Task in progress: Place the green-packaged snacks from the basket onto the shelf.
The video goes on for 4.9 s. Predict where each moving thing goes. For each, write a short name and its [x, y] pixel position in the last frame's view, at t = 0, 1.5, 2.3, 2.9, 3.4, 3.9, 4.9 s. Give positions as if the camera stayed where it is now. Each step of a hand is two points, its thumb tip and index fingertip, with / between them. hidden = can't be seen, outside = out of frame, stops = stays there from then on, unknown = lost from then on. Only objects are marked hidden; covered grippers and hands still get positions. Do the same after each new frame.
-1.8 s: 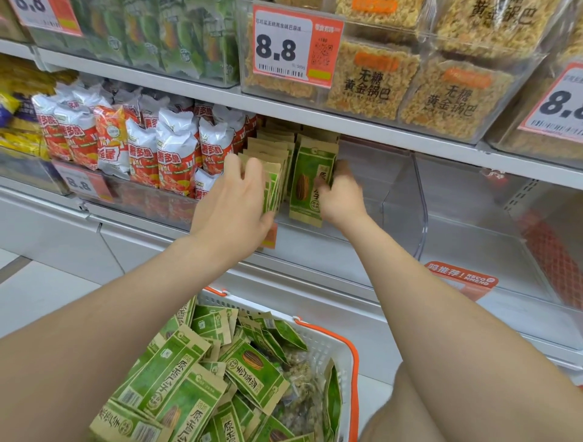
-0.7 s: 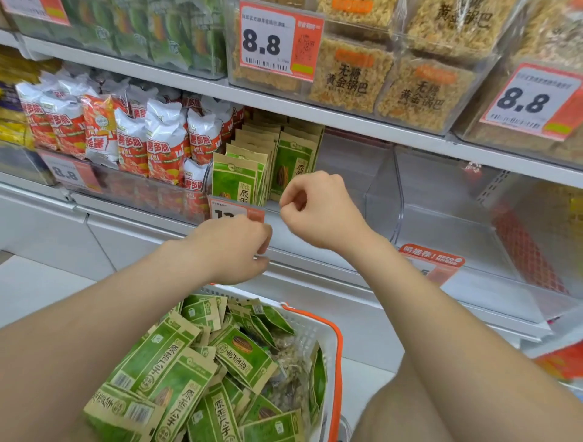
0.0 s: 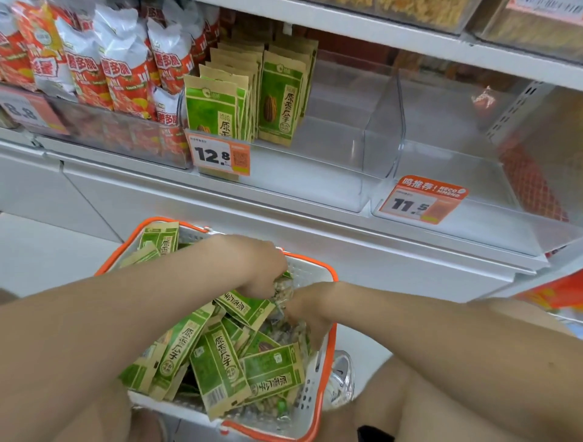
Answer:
green sunflower seed packets: hidden [252, 159] [263, 140] [277, 135] [271, 125] [264, 100] [306, 98]
left hand: [272, 285]/[268, 279] [203, 129]/[211, 143] [232, 79]/[227, 139] [305, 143]/[282, 107] [295, 137]/[264, 109] [286, 131]/[249, 85] [255, 123]/[215, 49]
right hand: [312, 348]/[304, 322] [250, 191]/[242, 142] [294, 86]/[282, 134] [308, 111]/[289, 130] [299, 103]/[286, 116] [280, 113]/[272, 126] [310, 100]/[326, 94]

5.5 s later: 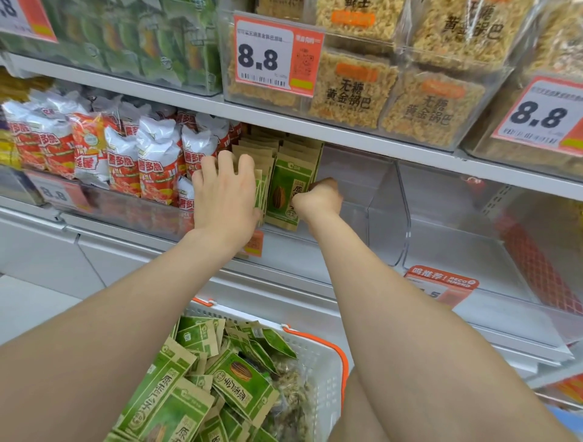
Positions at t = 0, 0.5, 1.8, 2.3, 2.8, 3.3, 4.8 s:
green sunflower seed packets: hidden hidden outside [268, 375] [263, 328] [255, 330] [297, 197]
left hand: [257, 214]/[245, 173] [254, 221]/[245, 179] outside [274, 344]/[272, 333] [238, 293]/[252, 314] [235, 264]/[251, 288] [258, 215]/[224, 166]
right hand: [298, 200]/[315, 190] [308, 203]/[309, 199] [269, 418]/[259, 390] [324, 321]/[303, 311] [282, 325]/[278, 347] [263, 298]/[273, 305] [309, 191]/[316, 185]

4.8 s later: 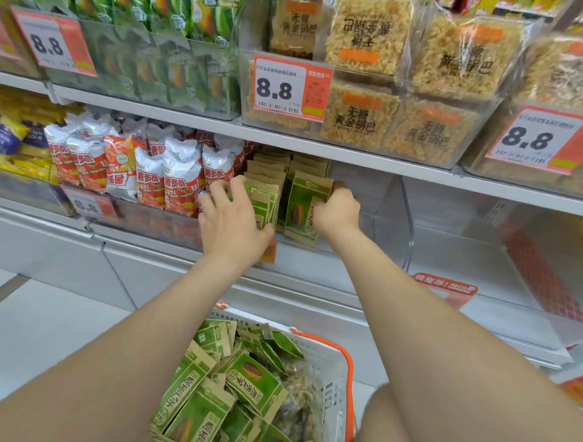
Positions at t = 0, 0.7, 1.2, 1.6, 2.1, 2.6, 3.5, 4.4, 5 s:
green sunflower seed packets: [307, 208] [297, 208] [293, 207] [293, 207] [293, 207] [293, 207] [293, 207] [293, 207] hidden
green sunflower seed packets: hidden hidden hidden hidden [245, 344] [226, 322] [268, 243] [294, 200] [292, 212]
left hand: [272, 226]/[241, 182] [279, 229]/[256, 174] [238, 327]/[232, 301] [211, 327]/[220, 302] [215, 306]/[230, 295] [215, 290]/[213, 283] [260, 205]/[274, 219] [254, 237]/[254, 224] [257, 248]/[257, 227]
right hand: [319, 202]/[325, 197] [300, 212]/[327, 209] [269, 268]/[265, 278] [259, 345]/[258, 352] [262, 338]/[261, 343] [254, 290]/[240, 295] [277, 198]/[278, 212] [302, 192]/[303, 188] [298, 202]/[314, 205]

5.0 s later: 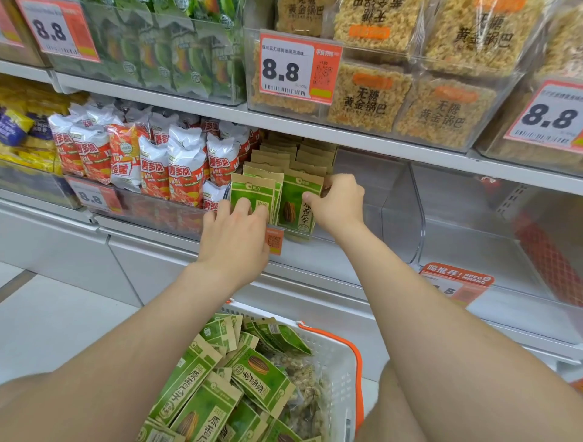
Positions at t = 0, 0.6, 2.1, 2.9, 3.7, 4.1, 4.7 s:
green sunflower seed packets: [299, 202] [299, 189] stops
green sunflower seed packets: hidden hidden [237, 320] [271, 252] [260, 210] [252, 245] [274, 181]
left hand: [263, 238]/[263, 217] [265, 247]/[259, 246] [224, 336]/[228, 285] [269, 197]/[281, 241] [216, 179]/[238, 199] [257, 185]/[258, 196] [228, 211]/[244, 174]
right hand: [305, 192]/[321, 195] [304, 217]/[303, 222] [253, 287]/[245, 291] [282, 190]/[286, 214] [303, 204]/[286, 207] [265, 207]/[262, 224] [299, 169]/[302, 173]

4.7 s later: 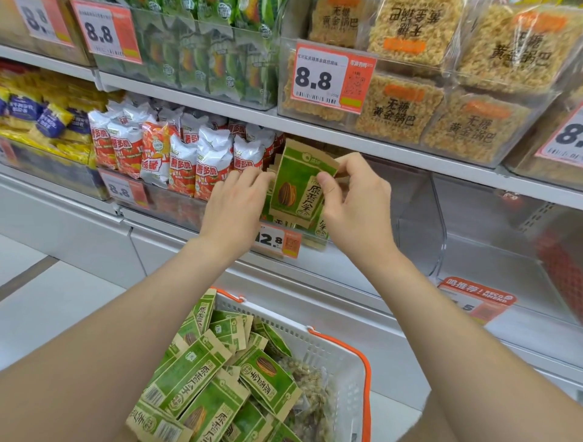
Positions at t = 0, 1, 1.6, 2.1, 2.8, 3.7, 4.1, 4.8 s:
green sunflower seed packets: [300, 185] [281, 203] [281, 208] [292, 206] [271, 206] stops
green sunflower seed packets: hidden hidden hidden hidden hidden [185, 378] [185, 378] [213, 363]
left hand: [250, 212]/[268, 176] [266, 194]/[272, 179] [275, 184]/[278, 188] [298, 214]/[273, 177] [267, 216]/[249, 190] [252, 264]/[256, 255] [205, 357]/[230, 340] [243, 329]/[237, 327]
right hand: [325, 175]/[328, 179] [274, 214]/[293, 222] [291, 218]/[303, 231] [315, 214]/[309, 219] [293, 213]/[295, 224] [275, 249]/[278, 252] [263, 325]/[266, 330] [268, 304]/[275, 308]

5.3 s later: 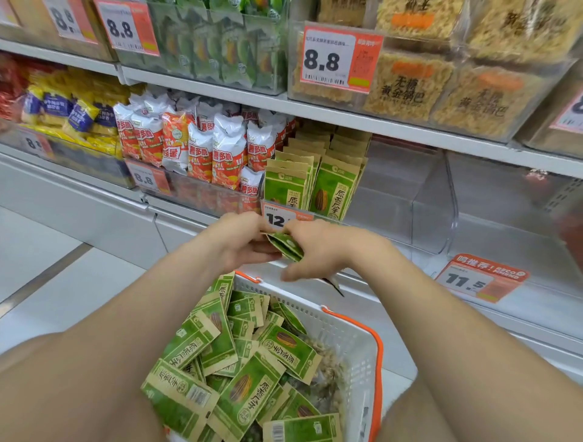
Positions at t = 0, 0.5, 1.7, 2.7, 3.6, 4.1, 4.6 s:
green sunflower seed packets: [293, 252] [309, 212] [329, 195] stops
green sunflower seed packets: [246, 394] [246, 394] [246, 394] [246, 394] [240, 399] [315, 300] [311, 213]
left hand: [271, 233]/[276, 235] [287, 163]/[288, 195] [292, 220]/[300, 220] [262, 352]/[284, 346] [263, 369]/[274, 343] [283, 262]/[289, 267] [277, 165]/[275, 188]
right hand: [279, 276]/[290, 248] [295, 196]/[294, 193] [320, 198]/[350, 186] [304, 294]/[307, 296] [289, 292]/[307, 293] [289, 296]/[318, 277] [300, 201]/[294, 208]

